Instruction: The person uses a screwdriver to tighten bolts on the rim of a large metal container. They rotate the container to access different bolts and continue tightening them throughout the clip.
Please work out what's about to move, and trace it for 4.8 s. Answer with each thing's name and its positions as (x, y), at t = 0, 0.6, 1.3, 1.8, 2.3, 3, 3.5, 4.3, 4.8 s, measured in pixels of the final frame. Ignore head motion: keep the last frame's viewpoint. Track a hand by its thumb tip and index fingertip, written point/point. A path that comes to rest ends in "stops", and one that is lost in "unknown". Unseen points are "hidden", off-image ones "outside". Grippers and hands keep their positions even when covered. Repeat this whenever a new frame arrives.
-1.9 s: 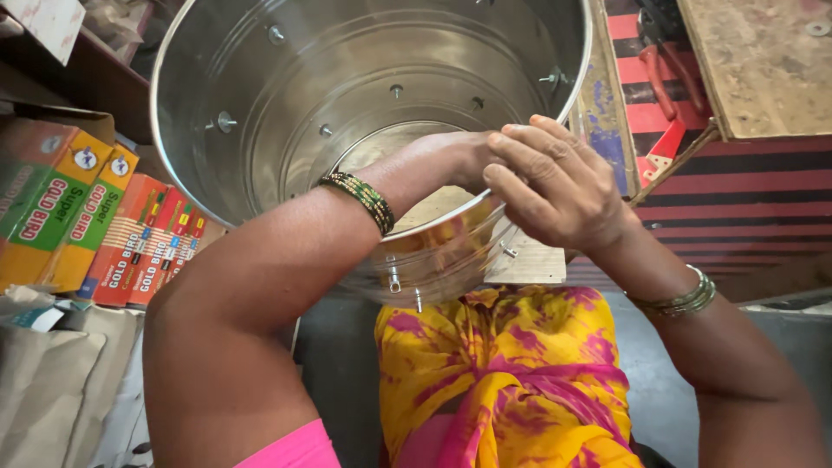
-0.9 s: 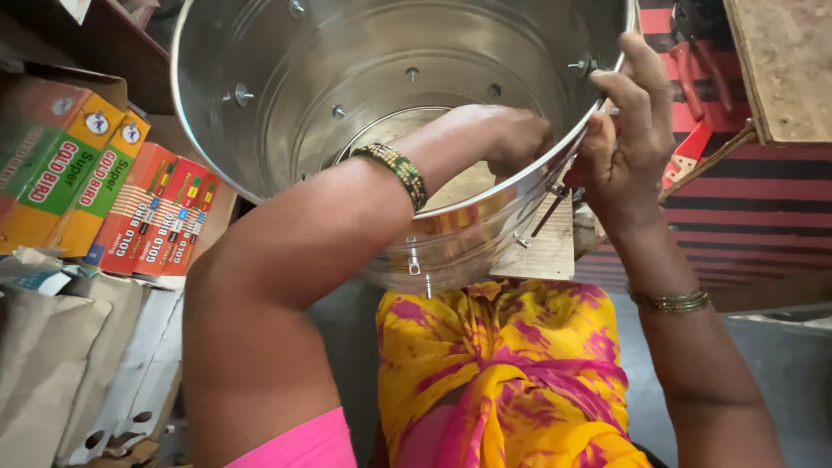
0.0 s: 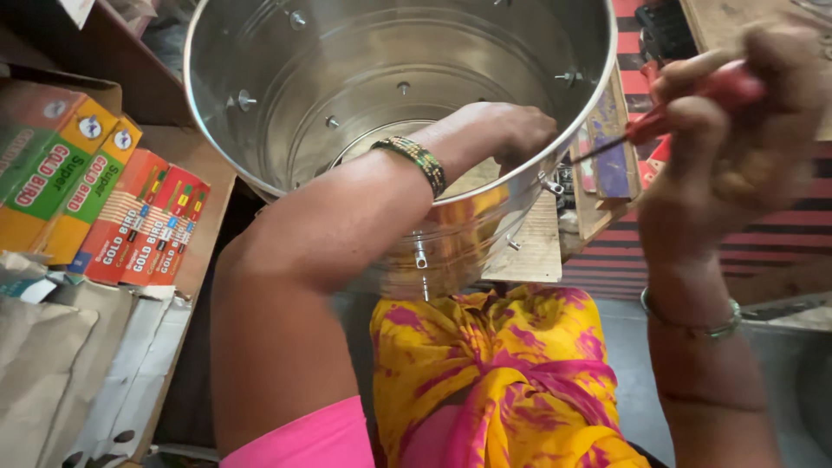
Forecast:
large steel drum shell: (403, 107) (416, 111) (417, 109) (424, 131) (423, 123) (421, 121) (414, 122) (403, 107) (388, 99)
red-handled screwdriver: (663, 120) (581, 269) (526, 277) (576, 233) (629, 244) (712, 226) (690, 206) (623, 152) (565, 198)
left hand: (521, 176)/(532, 165) (575, 109)/(567, 89) (340, 221)/(285, 192) (526, 233)/(479, 217) (527, 133)/(516, 112) (545, 189)/(539, 194) (541, 195)/(538, 198) (535, 198)/(531, 202) (518, 205)/(525, 195)
right hand: (698, 102)/(738, 64) (552, 265)/(560, 242) (509, 278)/(525, 223) (549, 221)/(569, 172) (625, 224)/(628, 216) (802, 242)/(755, 240) (764, 203)/(729, 203) (674, 75)/(668, 83) (593, 154)/(585, 156)

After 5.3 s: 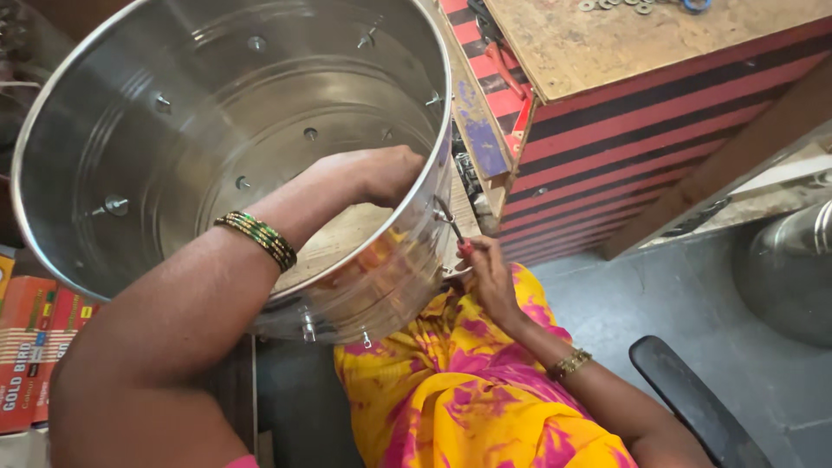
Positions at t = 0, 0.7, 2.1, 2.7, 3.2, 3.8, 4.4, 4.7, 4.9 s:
large steel drum shell: (247, 153) (245, 163) (259, 174) (271, 174) (276, 175) (284, 179) (283, 169) stops
red-handled screwdriver: (460, 239) (441, 281) (465, 239) (468, 263) (452, 275) (430, 272) (428, 194) (438, 164) (448, 159)
left hand: (419, 205)/(420, 196) (407, 211)/(414, 200) (417, 203)/(419, 208) (417, 199)/(432, 198) (428, 199)/(439, 201) (431, 197)/(442, 198) (450, 190)/(447, 187) (447, 184)/(455, 175) (444, 186)/(450, 179)
right hand: (472, 254)/(470, 242) (430, 357)/(426, 334) (460, 264)/(457, 259) (456, 329)/(472, 268) (439, 350)/(431, 327) (408, 334)/(408, 329) (411, 186)/(417, 170) (433, 102)/(430, 98) (452, 83)/(442, 89)

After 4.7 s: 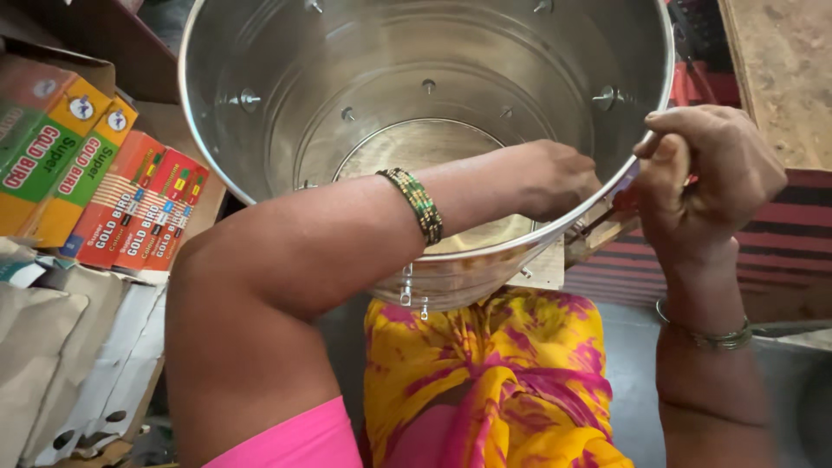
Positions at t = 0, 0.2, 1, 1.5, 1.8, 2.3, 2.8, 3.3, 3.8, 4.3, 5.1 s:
large steel drum shell: (426, 124) (423, 124) (421, 111) (433, 144) (440, 147) (411, 155) (448, 148) (422, 146) (420, 135) stops
red-handled screwdriver: (627, 199) (632, 196) outside outside (701, 221) (653, 273) (623, 307) (712, 272) (661, 214) (622, 195) (544, 260)
left hand: (582, 210)/(592, 204) (576, 211)/(584, 206) (567, 200)/(567, 195) (575, 135)/(545, 102) (328, 184)/(293, 154) (317, 248)/(252, 192) (476, 253)/(405, 219) (499, 161)/(482, 156) (532, 202)/(532, 196) (521, 215)/(543, 190) (534, 226)/(555, 205)
right hand: (667, 133)/(659, 127) (691, 120)/(670, 121) outside/(816, 138) outside (720, 258)/(713, 240) (521, 261)/(572, 204) (594, 198)/(614, 152) (805, 244)/(793, 224) (810, 178)/(747, 205) (735, 118)/(700, 118) (534, 277)/(558, 251)

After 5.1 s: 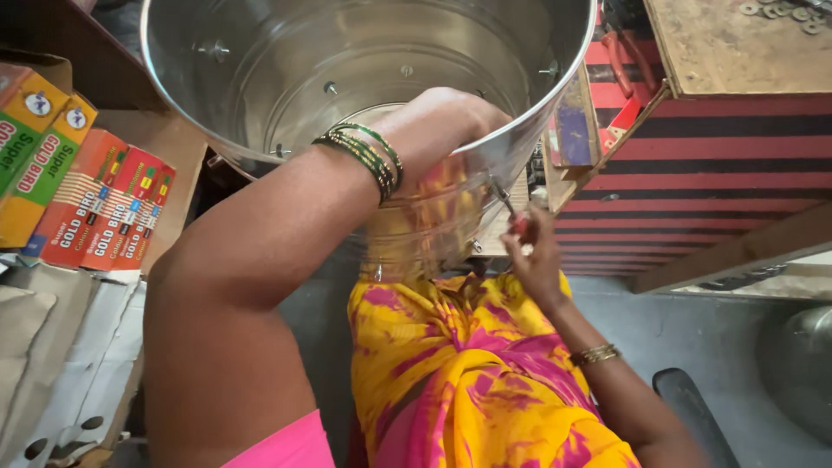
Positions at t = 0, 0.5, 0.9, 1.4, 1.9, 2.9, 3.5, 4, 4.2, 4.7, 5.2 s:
large steel drum shell: (377, 88) (382, 96) (375, 95) (373, 87) (374, 98) (387, 103) (382, 108) (383, 94) (378, 95) (391, 83) (393, 86)
red-handled screwdriver: (515, 218) (480, 245) (461, 251) (541, 137) (551, 159) (475, 248) (435, 214) (503, 144) (518, 136) (540, 142) (575, 153)
left hand: (493, 168)/(512, 151) (480, 169)/(504, 150) (457, 189)/(512, 153) (484, 158)/(510, 148) (486, 158)/(514, 141) (481, 161)/(517, 137) (471, 167)/(515, 147) (490, 157)/(506, 152) (465, 178)/(502, 147) (532, 159)/(528, 158) (509, 170)/(502, 178)
right hand: (507, 236)/(527, 208) (448, 298)/(447, 280) (426, 297)/(419, 285) (536, 113)/(572, 77) (594, 115)/(590, 111) (456, 295)/(483, 247) (415, 230)/(421, 198) (482, 156)/(502, 125) (500, 138)/(538, 81) (573, 85)/(580, 59) (621, 118)/(621, 103)

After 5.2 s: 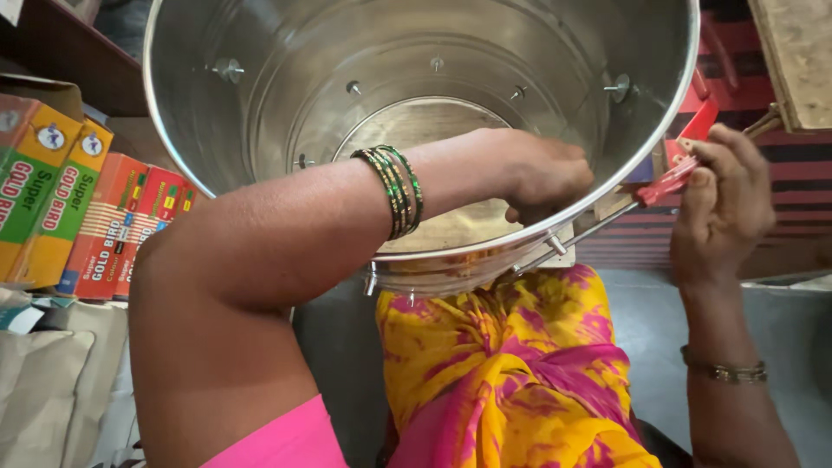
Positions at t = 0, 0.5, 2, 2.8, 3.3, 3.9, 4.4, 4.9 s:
large steel drum shell: (422, 117) (423, 123) (442, 125) (435, 115) (416, 166) (418, 207) (425, 128) (417, 121)
red-handled screwdriver: (637, 202) (575, 243) (602, 283) (589, 186) (588, 226) (713, 239) (801, 229) (793, 244)
left hand: (556, 215)/(546, 221) (531, 225)/(547, 219) (231, 133)/(210, 126) (308, 210)/(310, 201) (420, 248)/(379, 227) (456, 297)/(366, 276) (563, 156)/(557, 147) (561, 202)/(564, 187)
right hand: (700, 168)/(699, 147) (582, 249)/(582, 232) (550, 299)/(545, 277) (560, 210)/(556, 198) (571, 253)/(563, 247) (714, 264)/(720, 252) outside outside

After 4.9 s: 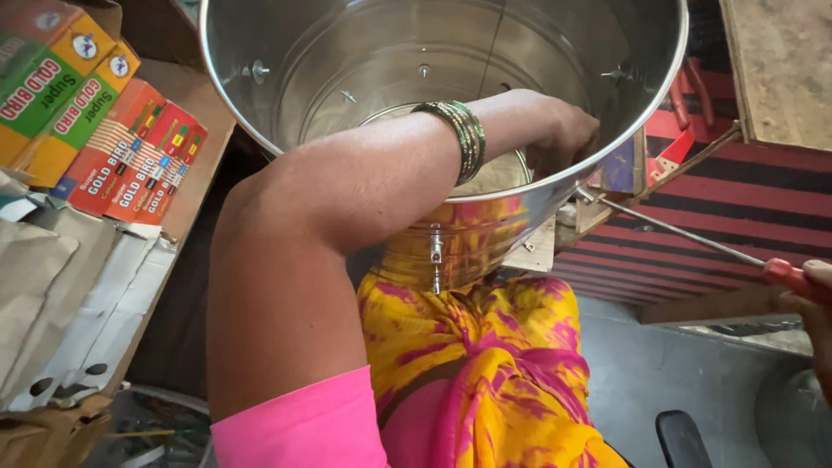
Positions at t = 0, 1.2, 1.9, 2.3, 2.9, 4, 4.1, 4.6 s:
large steel drum shell: (445, 97) (436, 112) (438, 107) (435, 106) (439, 108) (439, 108) (439, 105) (437, 100)
red-handled screwdriver: (754, 263) (593, 315) (575, 299) (549, 313) (538, 300) (569, 247) (571, 251) (636, 175)
left hand: (561, 189)/(564, 179) (589, 172)/(568, 173) (588, 172)/(575, 177) (586, 175)/(573, 179) (584, 178)/(570, 177) (588, 181)/(571, 184) (589, 184)/(572, 184) (575, 188)/(568, 189)
right hand: (800, 297)/(805, 280) (610, 363)/(598, 331) (588, 345)/(563, 320) (540, 354)/(520, 336) (529, 340)/(511, 320) (530, 303)/(550, 270) (528, 301)/(550, 270) (628, 167)/(652, 158)

